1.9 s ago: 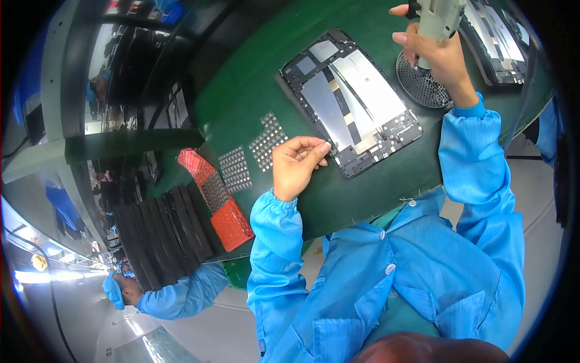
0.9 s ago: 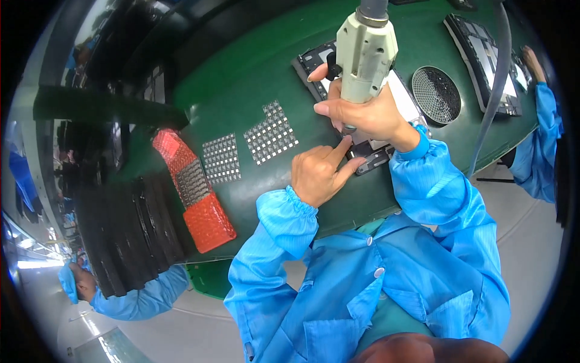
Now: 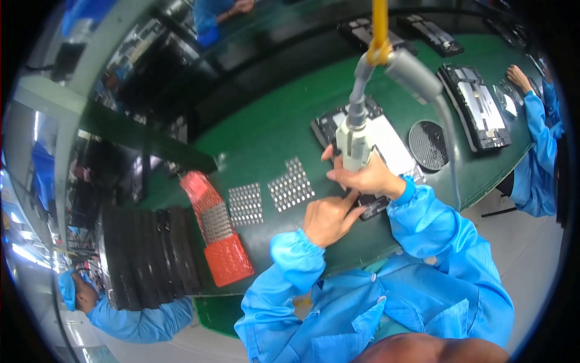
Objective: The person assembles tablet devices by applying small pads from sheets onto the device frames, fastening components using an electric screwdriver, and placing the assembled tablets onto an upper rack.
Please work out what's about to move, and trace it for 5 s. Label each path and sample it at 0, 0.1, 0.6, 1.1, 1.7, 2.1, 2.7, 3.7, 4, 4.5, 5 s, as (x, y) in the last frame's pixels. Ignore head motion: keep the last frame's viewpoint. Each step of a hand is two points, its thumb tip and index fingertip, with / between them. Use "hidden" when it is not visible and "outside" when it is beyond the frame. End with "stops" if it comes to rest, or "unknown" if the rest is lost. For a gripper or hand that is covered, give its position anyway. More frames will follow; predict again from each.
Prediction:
electric screwdriver: (354, 143) (348, 142) (353, 138) (418, 108) (446, 93) (439, 90) (455, 89) (387, 127) (388, 133) (434, 100) (414, 104)
left hand: (359, 207)/(354, 194) (334, 184)/(333, 168) (300, 116)/(303, 93) (324, 178)/(318, 164) (371, 213)/(364, 173) unknown
right hand: (329, 176)/(324, 156) (330, 176)/(324, 156) (331, 170)/(326, 150) (371, 149)/(371, 115) (415, 106)/(415, 91) (412, 104)/(412, 93) (418, 103)/(419, 91) (347, 168)/(342, 144) (345, 174)/(344, 156) (392, 125)/(387, 96) (369, 138)/(366, 113)

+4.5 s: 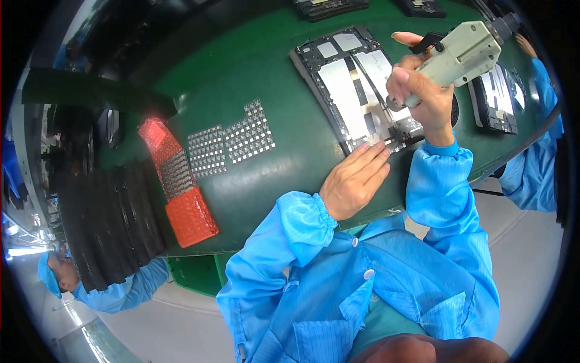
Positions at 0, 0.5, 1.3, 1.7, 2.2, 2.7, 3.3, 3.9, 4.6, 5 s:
electric screwdriver: (458, 56) (430, 52) (370, 57) (383, 54) (449, 145) (436, 92) (371, 88) (342, 88) (460, 48) (440, 57)
black and silver tablet frame: (358, 91) (358, 91) (358, 91) (358, 91) (358, 91) (248, 80) (206, 29) (202, 32) (193, 38) (193, 38)
black and silver tablet frame: (421, 7) (421, 7) (421, 7) (421, 7) (421, 7) (421, 7) (421, 7) outside (375, 105) (349, 127)
left hand: (372, 180)/(386, 166) (385, 159)/(395, 141) (387, 162)/(392, 146) (381, 165)/(389, 145) (328, 185)/(296, 158) (204, 128)/(205, 112) (198, 58)/(173, 47) (230, 26)/(224, 18) (312, 186)/(319, 162) (350, 209)/(358, 183)
right hand: (398, 72)/(394, 36) (365, 81)/(364, 51) (317, 103)/(314, 75) (329, 102)/(326, 72) (445, 203)/(419, 177) (396, 143)/(368, 97) (351, 119)/(342, 93) (341, 117)/(332, 90) (425, 63)/(423, 36) (396, 81)/(394, 54)

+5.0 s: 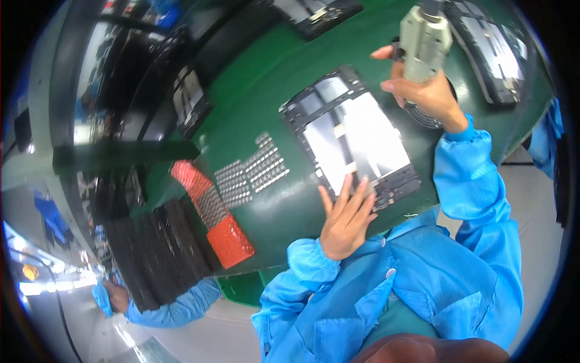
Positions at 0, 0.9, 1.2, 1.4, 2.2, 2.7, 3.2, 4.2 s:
electric screwdriver: (423, 44) (452, 42) (455, 42) (447, 39) (431, 35) (421, 41) (443, 59) (385, 77)
left hand: (370, 217)/(371, 192) (265, 147)/(259, 136) (268, 150)/(262, 142) (265, 154)/(258, 148) (379, 187)/(371, 188) (315, 182)/(311, 176) (332, 186)/(328, 182) (371, 193)/(352, 162)
right hand: (384, 86)/(376, 56) (402, 78)/(395, 41) (405, 78)/(397, 42) (401, 75)/(394, 40) (397, 69)/(392, 48) (391, 76)/(389, 58) (403, 72)/(403, 42) (327, 134)/(319, 101)

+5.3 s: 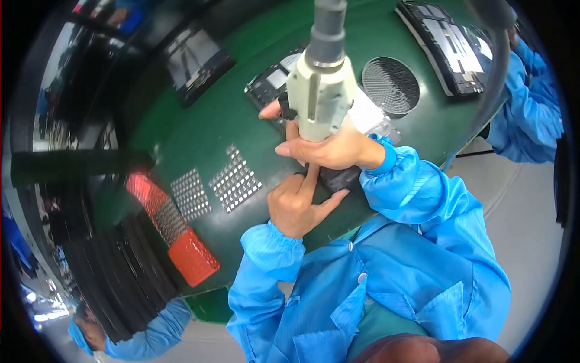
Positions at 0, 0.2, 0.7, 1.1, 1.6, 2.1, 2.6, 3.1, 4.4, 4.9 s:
electric screwdriver: (321, 95) (445, 43) (413, 36) (412, 36) (355, 73) (354, 78) (358, 79) (375, 67) (363, 65) (376, 64)
black and silver tablet frame: (349, 109) (349, 109) (349, 109) (349, 109) (349, 109) (349, 109) (349, 109) (245, 32) (201, 42) (201, 42)
black and silver tablet frame: (198, 64) (198, 64) (198, 64) (198, 64) (198, 64) (198, 64) (198, 64) (198, 64) (156, 69) (216, 88)
left hand: (343, 192)/(322, 163) (342, 189)/(327, 163) (343, 190)/(342, 165) (343, 192)/(344, 181) (351, 185)/(354, 172) (354, 183)/(357, 172) (352, 185)/(356, 172) (262, 76)/(252, 62) (155, 81)/(147, 76) (206, 134)/(188, 111)
right hand: (290, 146)/(279, 108) (383, 67)/(380, 43) (374, 58)/(374, 41) (373, 57)/(373, 40) (297, 136)/(287, 100) (299, 139)/(289, 106) (302, 139)/(295, 107) (327, 102)/(323, 71) (326, 99)/(320, 76) (330, 91)/(330, 60)

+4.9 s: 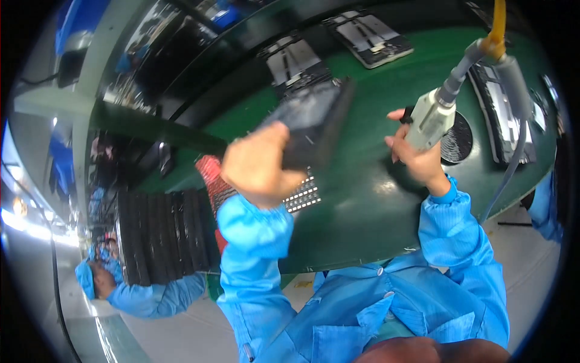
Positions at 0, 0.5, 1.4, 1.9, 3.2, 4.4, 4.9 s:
electric screwdriver: (430, 120) (468, 85) (465, 94) (455, 91) (470, 109) (464, 113) (473, 114)
black and silver tablet frame: (306, 120) (377, 160) (379, 155) stops
left hand: (288, 147)/(280, 127) (393, 225)/(395, 201) (385, 221)/(390, 201) (387, 222)/(388, 202) (302, 168)/(300, 160) (352, 193)/(351, 187) (366, 216)/(359, 190)
right hand: (390, 137)/(395, 110) (432, 99)/(434, 81) (429, 108)/(432, 95) (423, 112)/(425, 99) (427, 119)/(428, 95) (427, 119)/(425, 98) (424, 126)/(422, 98)

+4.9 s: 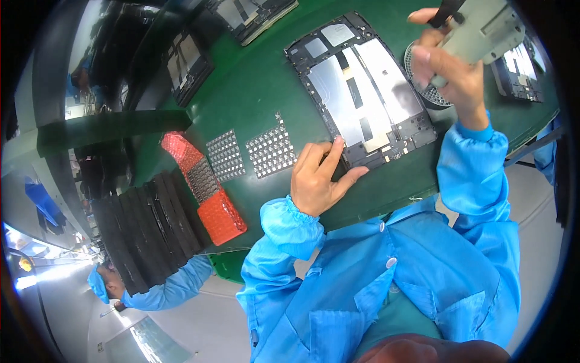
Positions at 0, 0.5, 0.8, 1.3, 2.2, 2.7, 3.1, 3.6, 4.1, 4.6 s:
electric screwdriver: (480, 36) (367, 39) (369, 38) (369, 36) (363, 35) (345, 56) (475, 14) (451, 10) (470, 14) (392, 37)
left hand: (357, 166)/(343, 137) (376, 153)/(355, 124) (378, 154)/(357, 126) (378, 154)/(357, 123) (378, 154)/(356, 122) (376, 154)/(354, 130) (375, 156)/(363, 126) (370, 160)/(369, 143) (371, 158)/(381, 153) (387, 157)/(391, 146)
right hand: (416, 50)/(407, 16) (316, 95)/(307, 64) (318, 95)/(308, 68) (318, 91)/(309, 65) (313, 92)/(306, 64) (317, 107)/(303, 73) (425, 25)/(424, 4) (413, 27)/(413, 13) (418, 22)/(417, 3) (333, 99)/(325, 65)

